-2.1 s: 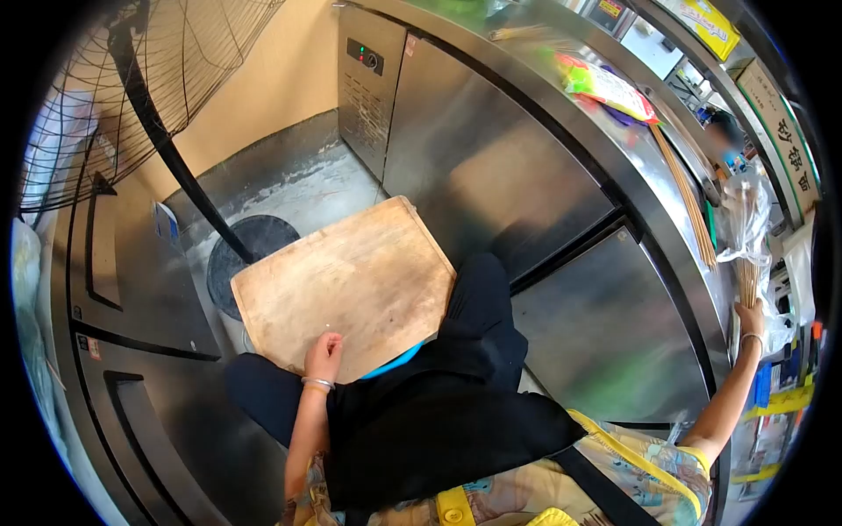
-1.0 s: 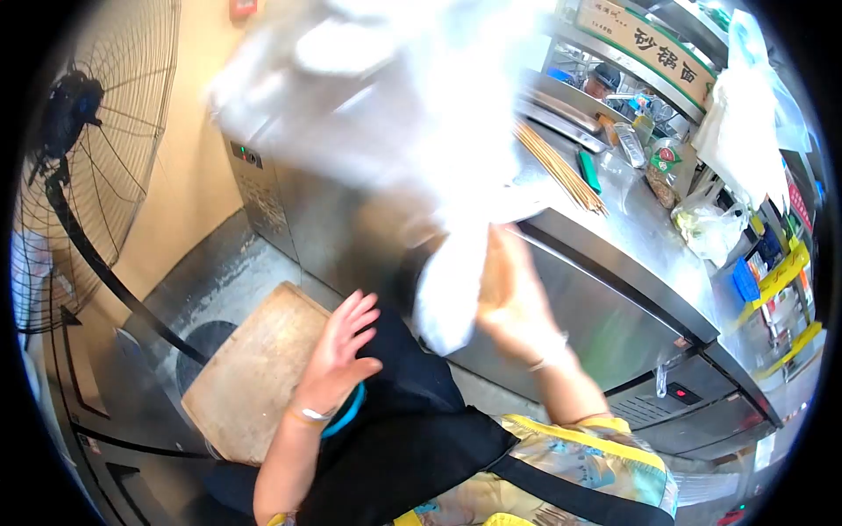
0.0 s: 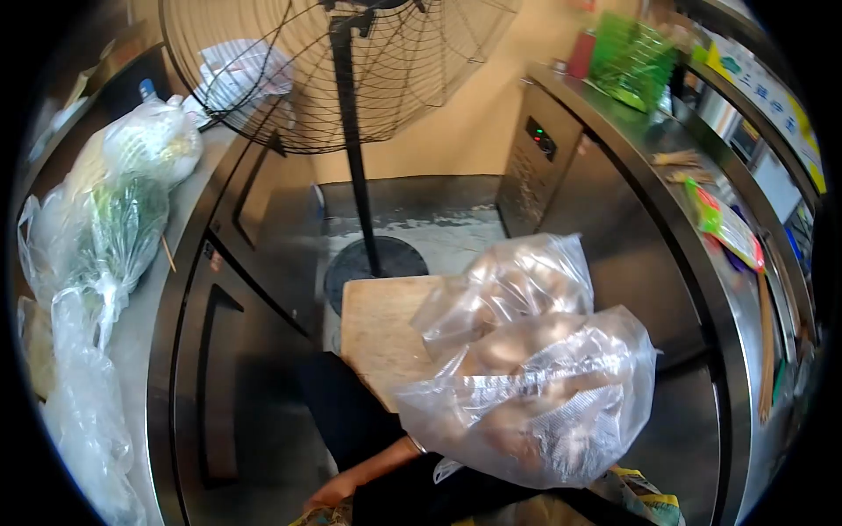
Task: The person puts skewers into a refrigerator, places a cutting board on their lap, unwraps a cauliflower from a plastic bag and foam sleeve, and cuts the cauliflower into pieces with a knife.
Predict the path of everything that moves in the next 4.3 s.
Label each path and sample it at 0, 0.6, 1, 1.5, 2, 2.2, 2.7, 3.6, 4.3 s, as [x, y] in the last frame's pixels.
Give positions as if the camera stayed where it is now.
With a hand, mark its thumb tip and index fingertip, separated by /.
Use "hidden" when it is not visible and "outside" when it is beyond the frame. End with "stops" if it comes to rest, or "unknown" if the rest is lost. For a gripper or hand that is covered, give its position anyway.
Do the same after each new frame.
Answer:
bunch of food skewers in a clear bag: [520, 388] [456, 321] [376, 296] [411, 287] [444, 281] [485, 281] [603, 400] [629, 429] [612, 455]
stainless steel refrigerator door: [678, 441] [678, 441] [678, 441] [669, 491] [657, 512] [653, 522] [624, 506] [597, 508] [597, 508]
left hand: [483, 421]/[485, 398] [443, 391]/[437, 378] [415, 399]/[408, 361] [422, 396]/[427, 376] [425, 373]/[432, 355] [451, 367]/[453, 331] [537, 395]/[564, 360] [612, 435]/[624, 408] [570, 447]/[568, 431]
right hand: [484, 419]/[488, 419] [446, 424]/[454, 424] [433, 437]/[438, 431] [682, 375]/[685, 370] [631, 433]/[635, 435] [599, 474]/[606, 475] [638, 473]/[639, 469] [619, 448]/[626, 391] [602, 470]/[596, 431]

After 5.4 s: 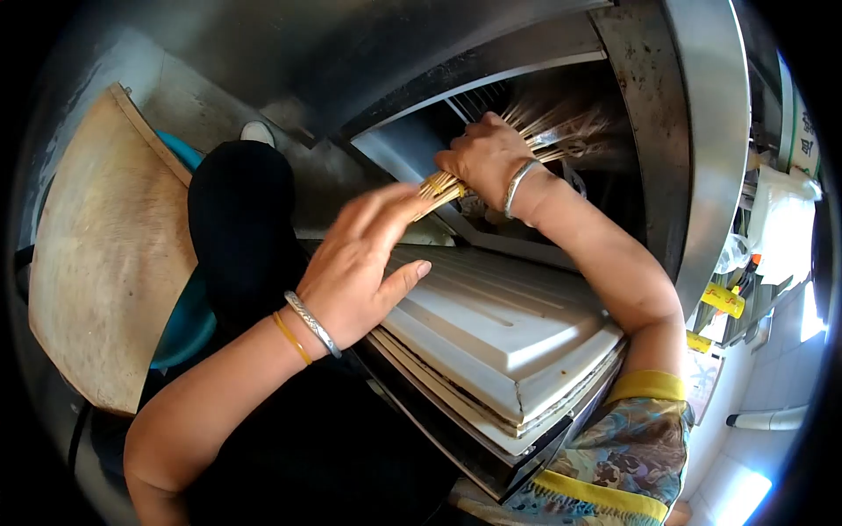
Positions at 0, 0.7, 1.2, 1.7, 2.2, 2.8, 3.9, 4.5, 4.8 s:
bunch of food skewers in a clear bag: [526, 145] [530, 119] [545, 127] [538, 121] [543, 134] [536, 126] [543, 132] hidden hidden
stainless steel refrigerator door: [480, 335] [485, 327] [470, 318] [472, 309] [472, 309] [472, 308] [463, 321] outside outside
left hand: [422, 257]/[414, 189] [407, 277]/[410, 294] [397, 269]/[410, 283] [400, 259]/[412, 277] [396, 261]/[408, 276] [396, 257]/[408, 270] [367, 278]/[374, 268] [171, 399]/[169, 391] [140, 387]/[146, 374]
right hand: [464, 168]/[455, 169] [501, 126]/[490, 117] [547, 99]/[556, 85] [531, 97]/[553, 111] [537, 94]/[549, 106] [529, 105]/[537, 115] [527, 124]/[529, 133] outside [390, 431]/[351, 444]

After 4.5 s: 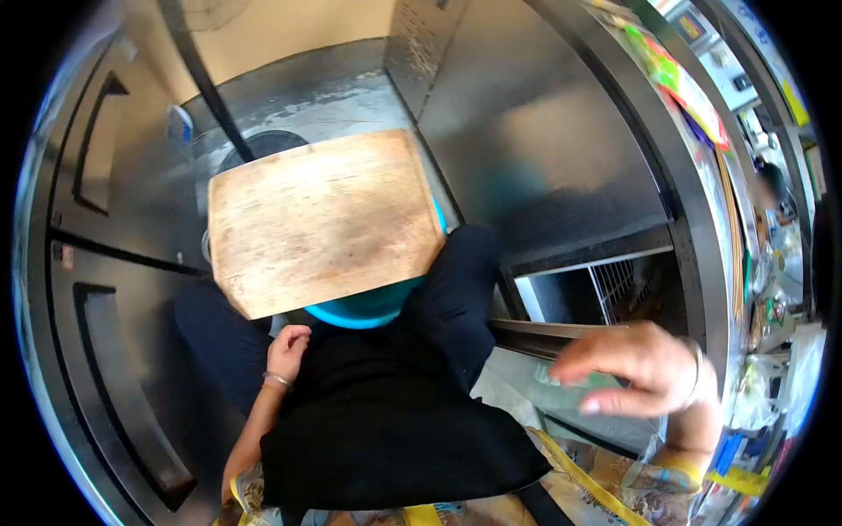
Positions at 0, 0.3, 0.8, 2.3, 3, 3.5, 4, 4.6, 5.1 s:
stainless steel refrigerator door: [559, 348] [577, 364] [611, 341] stops
wooden cutting board: [325, 221] [324, 221] [328, 216] [340, 209] [330, 211] [333, 210] [330, 213] [331, 211] [328, 221]
left hand: [305, 335]/[308, 330] [280, 308]/[286, 309] [265, 290]/[269, 287] [290, 296]/[292, 299] [301, 309]/[300, 306] [239, 346]/[232, 319] unknown
right hand: [584, 409]/[560, 371] [592, 305]/[588, 292] [405, 278]/[429, 282] [445, 240]/[436, 244] [409, 254]/[399, 268] [396, 269]/[384, 286] [392, 268]/[377, 284] [392, 263]/[381, 269] [383, 273]/[380, 280]

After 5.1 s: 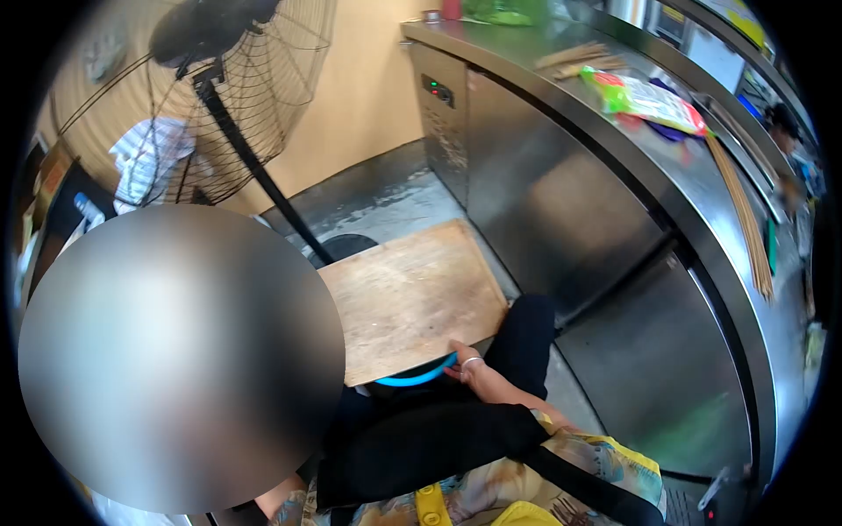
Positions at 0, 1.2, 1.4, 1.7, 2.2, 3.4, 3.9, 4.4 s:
wooden cutting board: [401, 302] [412, 300] [414, 304] [414, 304] [414, 304] [412, 300] [414, 316] [411, 316]
left hand: [138, 390]/[133, 359] [405, 366]/[388, 342] [407, 365]/[390, 340] [342, 365]/[340, 348] [342, 437]/[341, 436] [340, 343]/[318, 339] [335, 350]/[316, 352] [361, 363]/[352, 354]
right hand: [449, 338]/[448, 345] [475, 316]/[475, 331] [467, 355]/[466, 359] [423, 419]/[425, 414] [423, 411]/[424, 413] [495, 287]/[493, 290] [480, 346]/[474, 357] [465, 352]/[464, 358]

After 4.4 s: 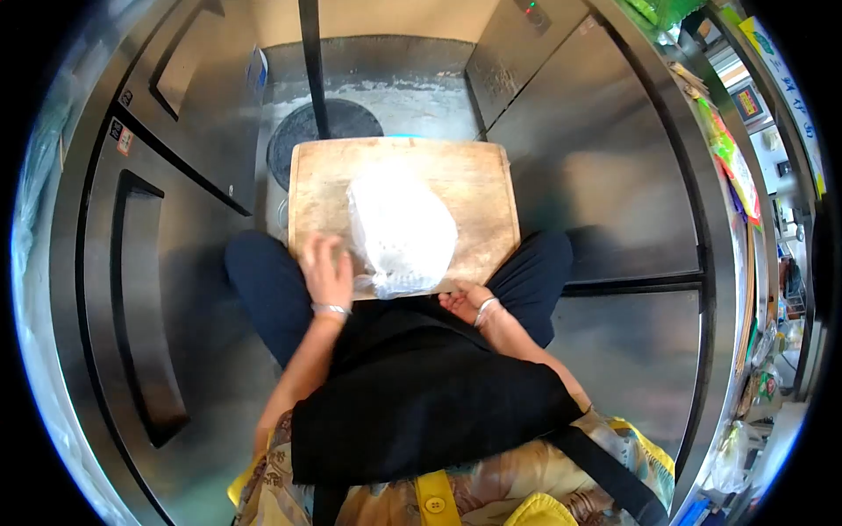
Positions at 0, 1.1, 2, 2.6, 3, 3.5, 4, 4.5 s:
thin translucent plastic bag: [401, 230] [394, 229] [430, 212] [402, 202] [403, 211] [393, 211] [400, 206] [402, 220]
cauliflower in white foam net: [403, 224] [403, 224] [403, 224] [403, 224] [403, 224] [403, 211] [408, 207] [429, 212]
left hand: [343, 256]/[335, 241] [387, 283]/[389, 276] [400, 254]/[405, 229] [360, 194]/[361, 186] [374, 222]/[365, 213] [385, 246]/[356, 204] [351, 189]/[354, 184] [361, 185]/[387, 187]
right hand: [454, 278]/[450, 284] [399, 262]/[404, 261] [454, 246]/[451, 236] [502, 184]/[517, 190] [490, 252]/[482, 217] [402, 222]/[408, 202] [426, 239]/[425, 223] [413, 222]/[417, 182]

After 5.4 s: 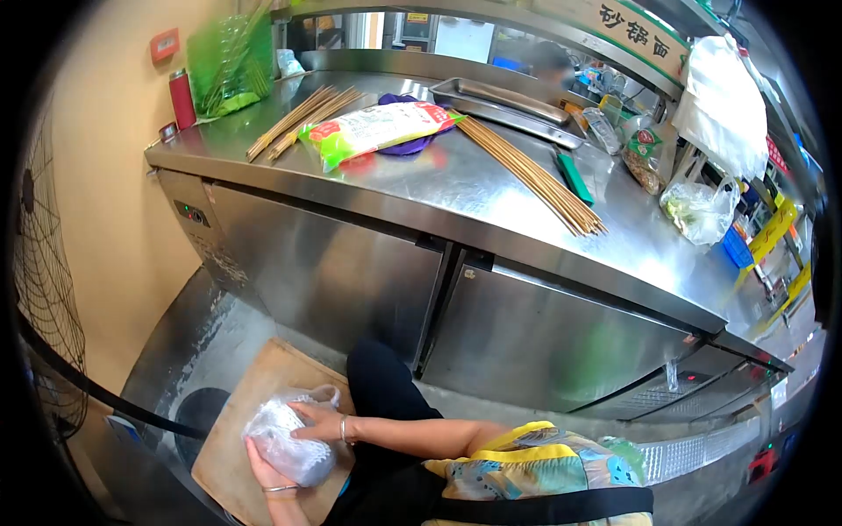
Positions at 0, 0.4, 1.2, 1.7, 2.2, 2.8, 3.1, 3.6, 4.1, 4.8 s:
thin translucent plastic bag: [292, 438] [286, 443] [288, 448] [289, 457] [285, 471] [289, 504] [284, 492] [270, 506] [278, 494] [245, 490]
cauliflower in white foam net: [289, 434] [286, 435] [305, 430] [304, 439] [306, 446] [303, 470] [289, 404] [276, 409] stops
left hand: [245, 436]/[269, 416] [246, 443]/[255, 435] [271, 433]/[264, 425] [247, 460]/[255, 451] [250, 482]/[251, 472] [235, 466]/[239, 465] [228, 497]/[232, 496] [230, 503]/[212, 501] [245, 507]/[223, 497] [258, 521]/[243, 505]
right hand: [292, 439]/[281, 405] [287, 446]/[286, 418] [299, 415]/[295, 406] [304, 422]/[300, 413] [304, 428]/[295, 427] [290, 477]/[265, 460] [278, 404]/[267, 405] [287, 456]/[263, 438] [278, 463]/[254, 442] [261, 486]/[261, 485]

